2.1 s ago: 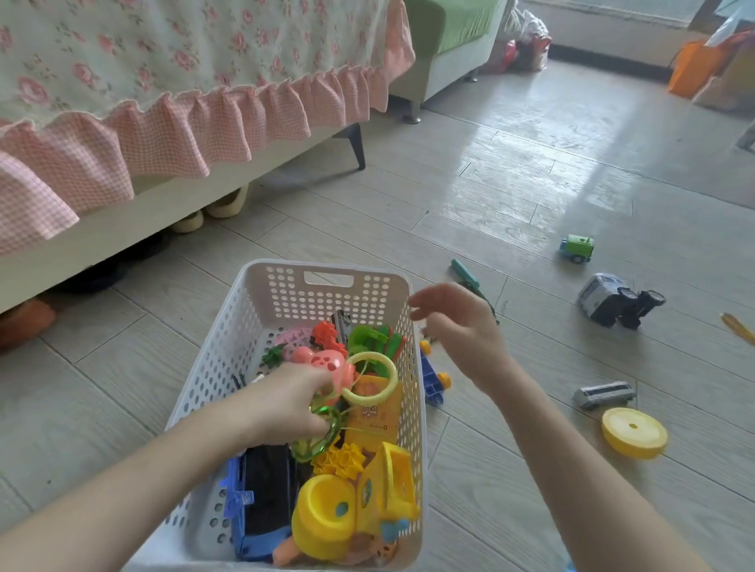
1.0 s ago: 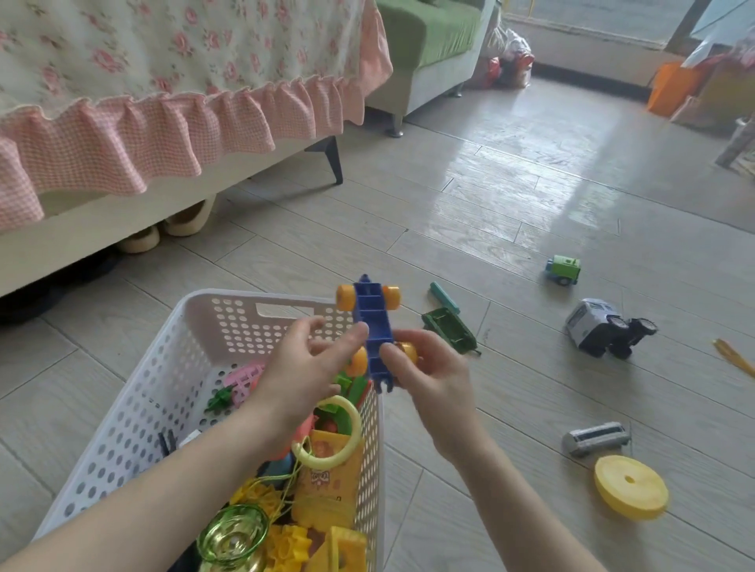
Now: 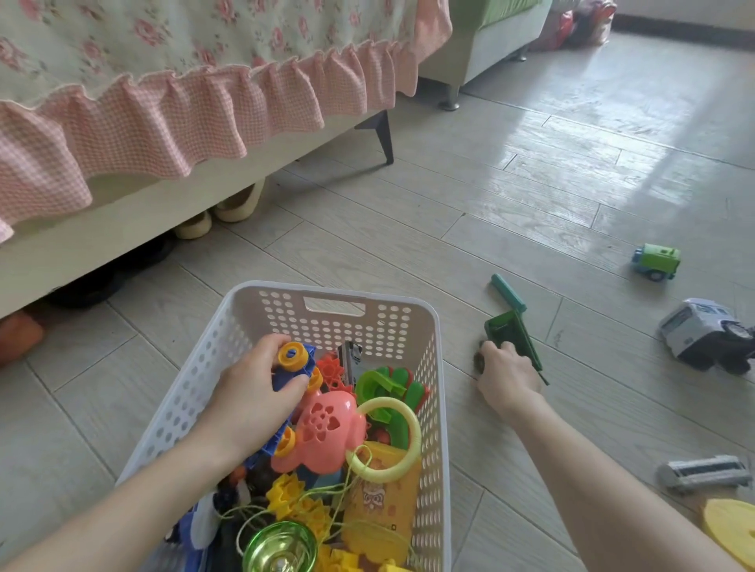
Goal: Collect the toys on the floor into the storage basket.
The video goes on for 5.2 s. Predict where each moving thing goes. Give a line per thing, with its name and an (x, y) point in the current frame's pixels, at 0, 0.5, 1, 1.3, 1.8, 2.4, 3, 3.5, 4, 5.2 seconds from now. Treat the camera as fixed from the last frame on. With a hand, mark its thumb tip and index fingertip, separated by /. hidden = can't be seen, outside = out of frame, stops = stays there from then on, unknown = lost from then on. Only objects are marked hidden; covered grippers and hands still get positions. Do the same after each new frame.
white perforated storage basket: (301, 446) (301, 446) (301, 446) (301, 446) (293, 477) (454, 507) (453, 499) stops
blue toy chassis with orange wheels: (290, 395) (259, 389) (259, 389) (259, 389) (259, 389) (259, 389) (259, 389) (259, 389) (259, 389) hidden
dark green toy trailer: (511, 339) (525, 357) (462, 294) (298, 370) (458, 373) stops
dark blue toy funnel: hidden hidden hidden hidden hidden outside outside outside outside (465, 561)
light blue animal-shaped toy: hidden hidden hidden hidden hidden outside outside outside outside (442, 440)
left hand: (308, 367)/(309, 342) (255, 377)/(239, 332) (200, 406)/(185, 374) (165, 433)/(172, 381) (168, 447)/(182, 396) (356, 440)/(367, 408) outside/(638, 544) outside outside/(540, 459) (500, 469)/(455, 375)
right hand: (494, 366)/(487, 358) (499, 390)/(503, 376) (443, 351)/(432, 319) (290, 409)/(281, 377) (429, 474)/(420, 473) (658, 566)/outside outside outside outside (696, 440)/(698, 397)

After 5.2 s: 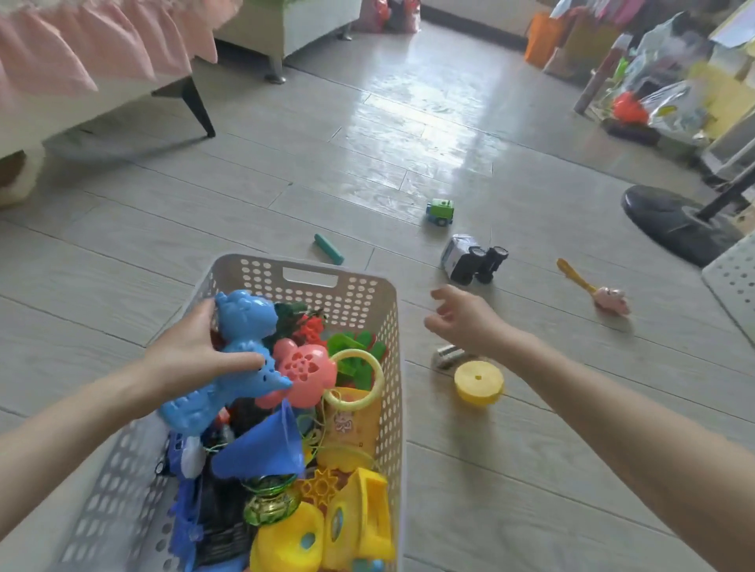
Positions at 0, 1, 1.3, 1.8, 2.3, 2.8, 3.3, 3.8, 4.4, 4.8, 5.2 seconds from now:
white perforated storage basket: (265, 419) (265, 419) (265, 419) (265, 419) (265, 419) (265, 419) (265, 419) (265, 419) (265, 419) (265, 419) (275, 399)
light blue animal-shaped toy: (230, 360) (238, 339) stops
small silver-gray toy vehicle: (451, 355) (465, 345) (476, 345) (474, 349) (479, 346) (443, 318) (356, 295) (294, 173) stops
yellow half-round toy: (478, 382) (478, 382) (478, 382) (478, 382) (478, 382) (478, 382) (478, 382) (478, 382) (435, 397) (364, 306) (261, 183)
left hand: (273, 366)/(248, 310) (375, 315)/(361, 270) (377, 316)/(362, 271) (356, 315)/(342, 271) (341, 323)/(326, 277) (360, 303)/(350, 275) (387, 284)/(380, 286) (330, 300)/(318, 264) (221, 319)/(190, 265) (218, 319)/(189, 279) (200, 321)/(202, 289)
right hand: (422, 319)/(430, 293) (455, 354)/(456, 348) (463, 353)/(462, 351) (464, 355)/(480, 342) (467, 350)/(471, 342) (441, 328)/(447, 317) (368, 303)/(369, 288) (412, 382)/(414, 350) (419, 380)/(422, 357) (354, 278)/(360, 251) (354, 273)/(354, 264)

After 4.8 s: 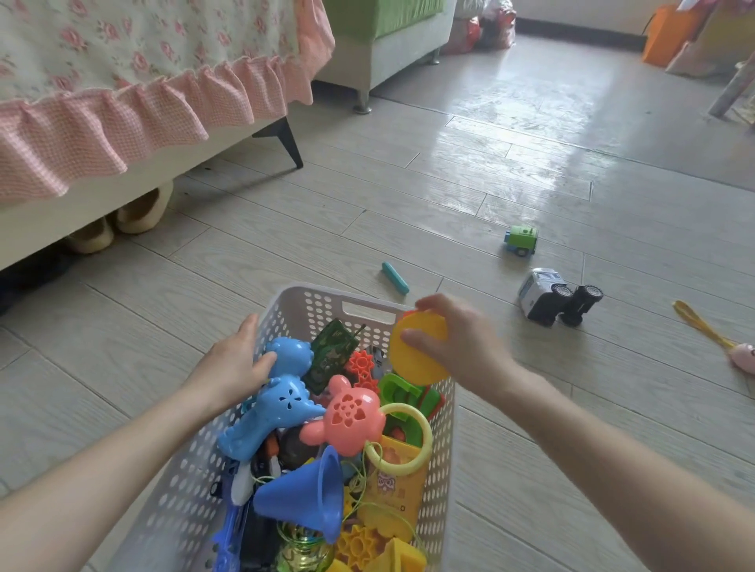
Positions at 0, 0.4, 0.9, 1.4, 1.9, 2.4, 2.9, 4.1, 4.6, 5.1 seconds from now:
white perforated storage basket: (316, 439) (315, 435) (317, 463) (281, 322) (324, 281) (345, 266) (325, 301) (360, 273) (449, 256) (448, 250)
yellow half-round toy: (420, 347) (462, 197) stops
left hand: (273, 351)/(253, 309) (258, 350)/(264, 318) (234, 395)/(256, 344) (194, 292)/(207, 250) (238, 274)/(229, 241) (246, 267)/(229, 243) (245, 286)/(233, 268) (279, 254)/(271, 239) (386, 226)/(380, 214) (379, 228)/(377, 214)
right hand: (403, 324)/(413, 294) (406, 316)/(408, 305) (438, 437)/(433, 428) (392, 264)/(386, 255) (396, 239)/(390, 236) (400, 224)/(392, 222) (390, 217)/(385, 233) (419, 241)/(412, 243) (508, 232)/(507, 237) (517, 249)/(518, 231)

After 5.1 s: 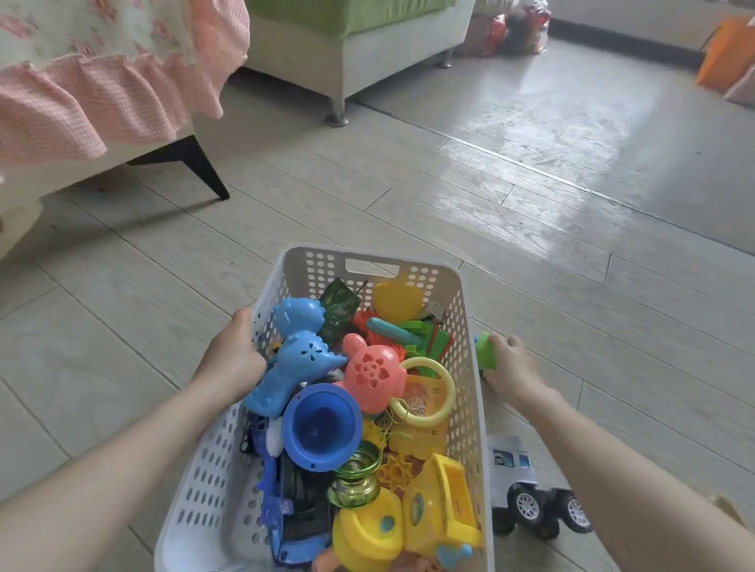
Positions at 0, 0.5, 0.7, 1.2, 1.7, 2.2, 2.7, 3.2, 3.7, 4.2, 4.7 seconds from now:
white perforated storage basket: (344, 413) (349, 414) (347, 416) (345, 413) (345, 412) (347, 410) (347, 410) (349, 412) (447, 460) (563, 484) (559, 481)
small green and blue toy truck: (486, 350) (511, 282) (402, 282) (569, 380) stops
white toy truck with black wheels: (527, 487) (527, 487) (527, 487) (527, 487) (513, 486) (523, 429) (468, 348) (627, 541) stops
left hand: (249, 351)/(257, 320) (251, 354)/(258, 327) (249, 352)/(257, 326) (245, 353)/(252, 329) (249, 354)/(253, 328) (247, 354)/(253, 321) (246, 353)/(254, 324) (251, 368)/(258, 335) (346, 371)/(365, 336) (459, 387)/(467, 353) (463, 385)/(472, 367)
right hand: (483, 374)/(490, 341) (515, 293)/(532, 272) (410, 289)/(418, 254) (475, 332)/(467, 329) (475, 490)/(500, 438) (503, 422)/(534, 393) (449, 402)/(488, 317) (436, 417)/(475, 376) (589, 491)/(570, 473) outside/(728, 533) outside

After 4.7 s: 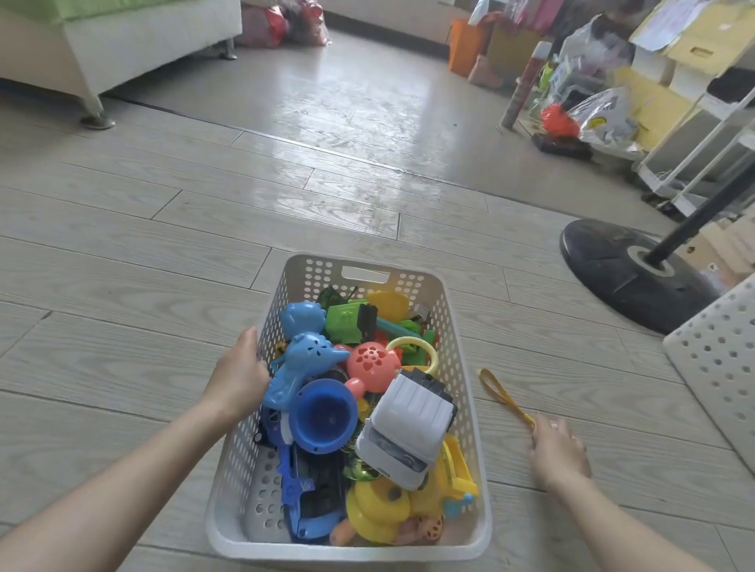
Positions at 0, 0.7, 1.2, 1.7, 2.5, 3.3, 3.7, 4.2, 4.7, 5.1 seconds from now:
white perforated storage basket: (354, 403) (358, 403) (359, 403) (360, 403) (362, 404) (120, 335) outside hidden hidden hidden
white toy truck with black wheels: (407, 426) (407, 426) (407, 426) (364, 479) hidden hidden hidden hidden hidden hidden
pink doll toy with yellow strap: (550, 439) (442, 274) (372, 356) (320, 382) stops
left hand: (255, 357)/(263, 338) (257, 361)/(261, 341) (257, 367)/(259, 351) (262, 357)/(258, 350) (252, 392)/(265, 350) outside unknown
right hand: (537, 441)/(535, 430) (438, 276)/(450, 243) (373, 345)/(379, 321) (289, 429)/(310, 399) (433, 366)/(453, 354) (252, 258)/(255, 274) outside unknown

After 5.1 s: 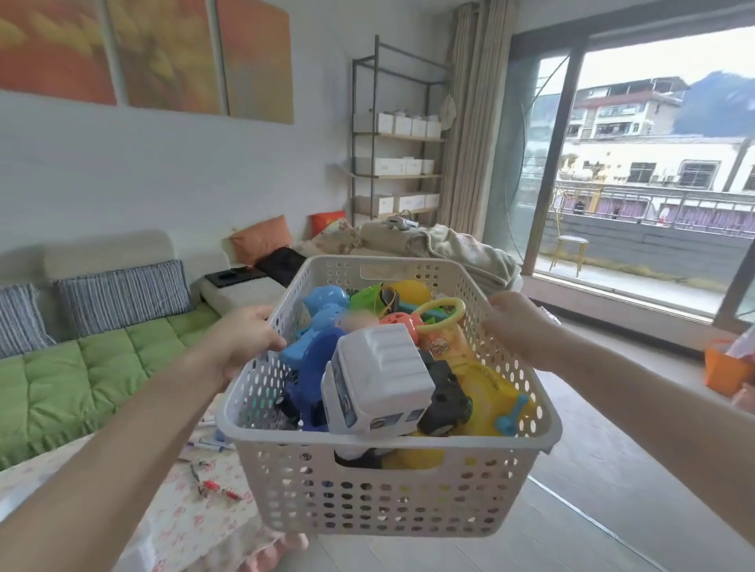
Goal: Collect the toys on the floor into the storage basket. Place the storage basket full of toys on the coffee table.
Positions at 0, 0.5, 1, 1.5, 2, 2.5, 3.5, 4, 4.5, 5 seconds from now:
white perforated storage basket: (387, 389) (348, 415) (46, 489) outside outside outside outside outside outside outside
left hand: (282, 347)/(300, 324) (207, 394)/(221, 368) outside outside outside outside outside outside outside outside
right hand: (486, 320)/(476, 326) (440, 325)/(432, 325) (216, 338)/(218, 333) outside outside outside outside outside outside outside

